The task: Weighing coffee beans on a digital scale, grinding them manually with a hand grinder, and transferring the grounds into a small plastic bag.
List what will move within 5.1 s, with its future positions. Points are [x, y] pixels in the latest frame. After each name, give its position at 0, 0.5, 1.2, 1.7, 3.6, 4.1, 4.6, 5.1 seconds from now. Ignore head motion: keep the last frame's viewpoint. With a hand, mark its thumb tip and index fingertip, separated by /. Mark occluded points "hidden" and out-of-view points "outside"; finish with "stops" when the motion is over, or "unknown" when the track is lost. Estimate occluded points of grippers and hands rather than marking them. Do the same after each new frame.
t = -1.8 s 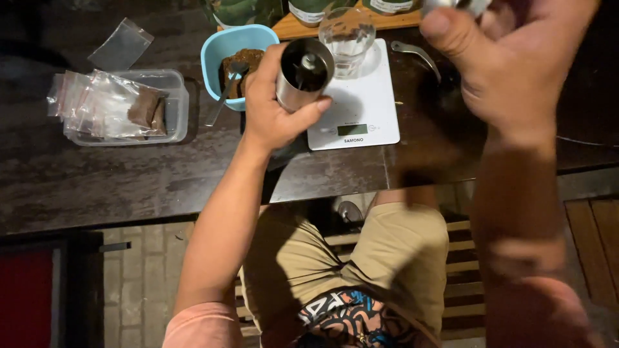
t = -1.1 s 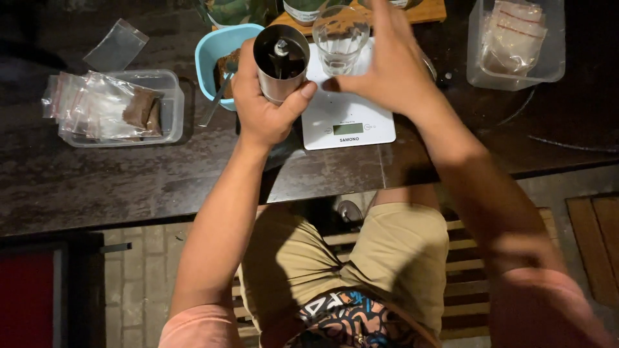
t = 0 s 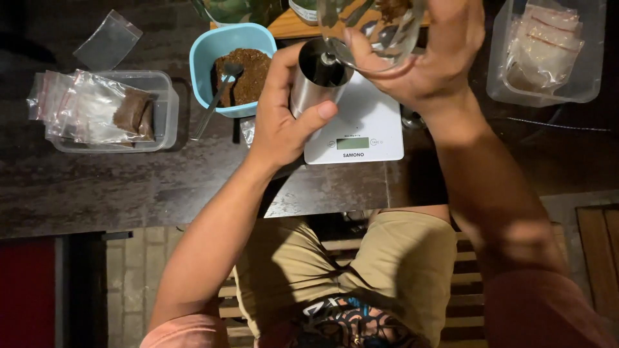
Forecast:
stainless steel hand grinder body: [319, 77] [324, 81] [323, 79] [319, 74] [326, 80] [326, 83] [324, 86] [325, 92]
clear drinking glass: [372, 29] [361, 27] [364, 31] [366, 29] hidden [368, 38] [361, 40] [361, 45]
left hand: [332, 105]/[317, 51] [342, 114]/[313, 61] [344, 113]/[310, 57] [333, 101]/[314, 47] [332, 110]/[320, 53] [339, 114]/[321, 56] [344, 113]/[320, 59] [346, 120]/[320, 65]

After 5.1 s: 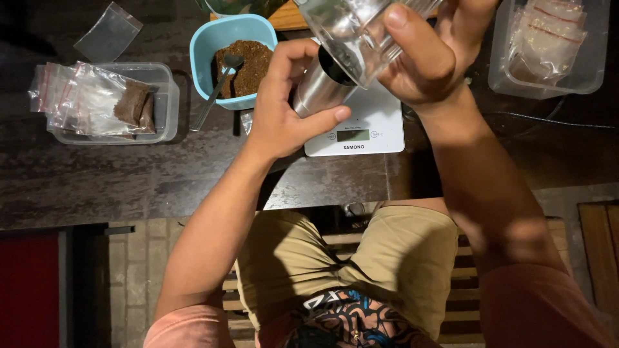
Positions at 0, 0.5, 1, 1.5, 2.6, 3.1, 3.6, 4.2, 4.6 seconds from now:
stainless steel hand grinder body: [324, 81] [323, 81] [319, 79] [318, 77] [319, 76] [302, 66] [295, 61] stops
clear drinking glass: [360, 33] [359, 33] [359, 33] [359, 31] [374, 25] [387, 19] [402, 12] [396, 14] [396, 18]
left hand: [346, 109]/[319, 54] [349, 115]/[319, 53] [343, 105]/[321, 48] [342, 103]/[316, 48] [337, 102]/[316, 47] [322, 91]/[292, 39] [316, 86]/[285, 36] stops
right hand: [356, 59]/[391, 15] [353, 50]/[389, 18] [357, 52]/[387, 18] [358, 53]/[389, 18] [368, 32]/outside unknown

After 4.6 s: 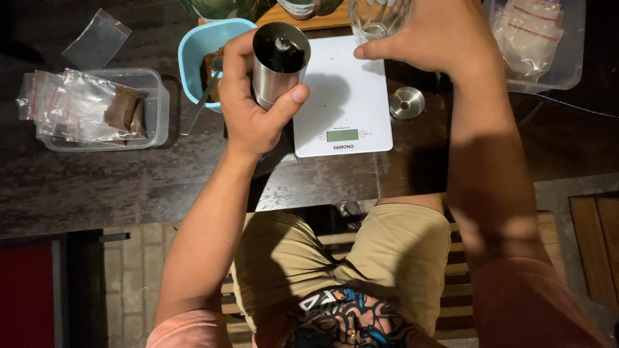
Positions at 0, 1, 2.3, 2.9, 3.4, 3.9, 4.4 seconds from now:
stainless steel hand grinder body: [280, 64] [277, 64] [297, 80] [299, 90] [285, 76] [289, 75] [302, 96]
clear drinking glass: [378, 19] [339, 37] hidden [321, 43] [321, 43] [321, 43] hidden
round steel grinder lid: [406, 102] [406, 102] [316, 43] [303, 75] [286, 58] [288, 54] [307, 71]
metal grinder crank handle: hidden hidden hidden hidden [404, 42] outside [311, 37]
left hand: [300, 88]/[266, 39] [298, 87]/[267, 39] [315, 103]/[297, 47] [318, 110]/[297, 57] [302, 98]/[277, 46] [301, 98]/[286, 45] [304, 108]/[311, 59]
right hand: [358, 55]/outside [324, 81]/[339, 13] [325, 73]/[350, 32] [308, 112]/[310, 61] [424, 64]/[428, 56] outside/[439, 28] [318, 18]/[299, 2]

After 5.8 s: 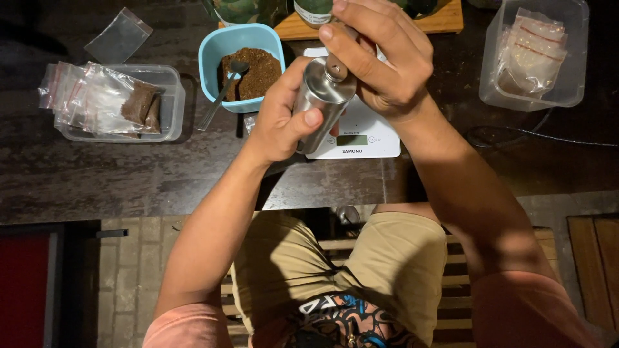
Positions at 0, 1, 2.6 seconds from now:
stainless steel hand grinder body: [321, 102] [321, 113] [310, 96]
round steel grinder lid: [330, 80] [333, 91] [318, 84]
left hand: [321, 112]/[336, 77] [318, 119]/[340, 95] [321, 119]/[319, 58]
right hand: [335, 48]/[324, 30] [338, 67]/[320, 47] [350, 44]/[359, 21]

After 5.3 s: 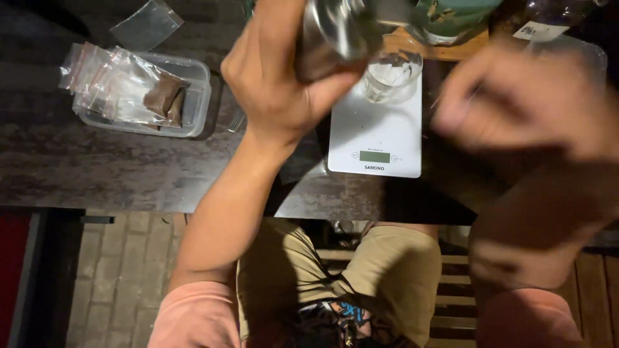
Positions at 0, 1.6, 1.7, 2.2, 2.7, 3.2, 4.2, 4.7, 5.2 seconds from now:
stainless steel hand grinder body: [329, 39] [339, 46] [317, 19] [359, 52] [343, 49] [347, 46] [367, 93] [341, 36] [336, 31]
round steel grinder lid: [348, 21] [352, 39] [355, 40] [375, 46] [353, 44] [362, 37] [382, 91] [354, 27] [355, 16]
metal grinder crank handle: [406, 41] hidden hidden [407, 18] hidden hidden [423, 53] [411, 45] [397, 35]
left hand: [363, 61]/outside [359, 83]/[328, 9] [355, 37]/outside [364, 93]/[351, 27] [353, 53]/[337, 21] [363, 71]/[346, 14] [376, 110]/[376, 43] [370, 64]/[346, 6] [372, 58]/[350, 1]
right hand: [444, 111]/[444, 110] outside/[548, 37] [455, 51]/[456, 69] [465, 39]/[464, 45] [453, 40]/[460, 48] [457, 54]/[465, 73] [463, 51]/[463, 50] [451, 66]/[462, 74] [417, 126]/[413, 130]

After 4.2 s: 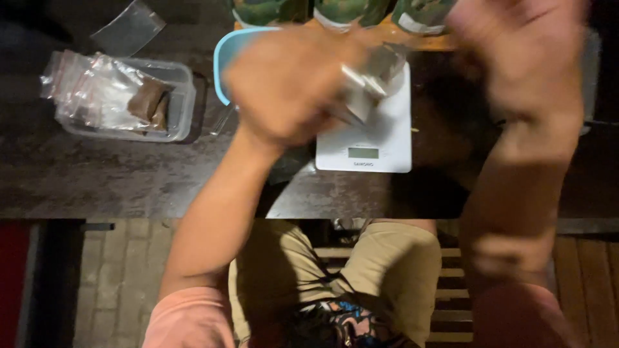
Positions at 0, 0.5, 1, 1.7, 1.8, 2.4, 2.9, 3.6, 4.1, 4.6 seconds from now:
stainless steel hand grinder body: [350, 92] [322, 33] [317, 28] [386, 124] [385, 126] [337, 35] [311, 18] [383, 116] [384, 120] [388, 126]
round steel grinder lid: [366, 89] [336, 23] [336, 12] [410, 125] [408, 127] [358, 17] [330, 3] [407, 115] [408, 122] [416, 128]
metal grinder crank handle: [411, 46] [397, 39] [379, 29] [457, 96] [449, 82] [388, 71] [382, 25] [433, 84] [446, 67] [453, 61]
left hand: [359, 109]/[357, 39] [354, 60]/[325, 2] [356, 55]/outside [396, 146]/[414, 81] [387, 148]/[411, 78] [365, 55]/outside [340, 42]/outside [398, 135]/[406, 73] [399, 145]/[404, 79] [403, 151]/[412, 85]
right hand: [452, 42]/[452, 41] [439, 59]/[452, 67] [405, 123]/[401, 127] [533, 71]/[494, 82] outside [386, 189]/[371, 171] [408, 87]/[404, 93] [423, 106]/[426, 112] [505, 56]/[479, 68] [513, 28]/[505, 32]

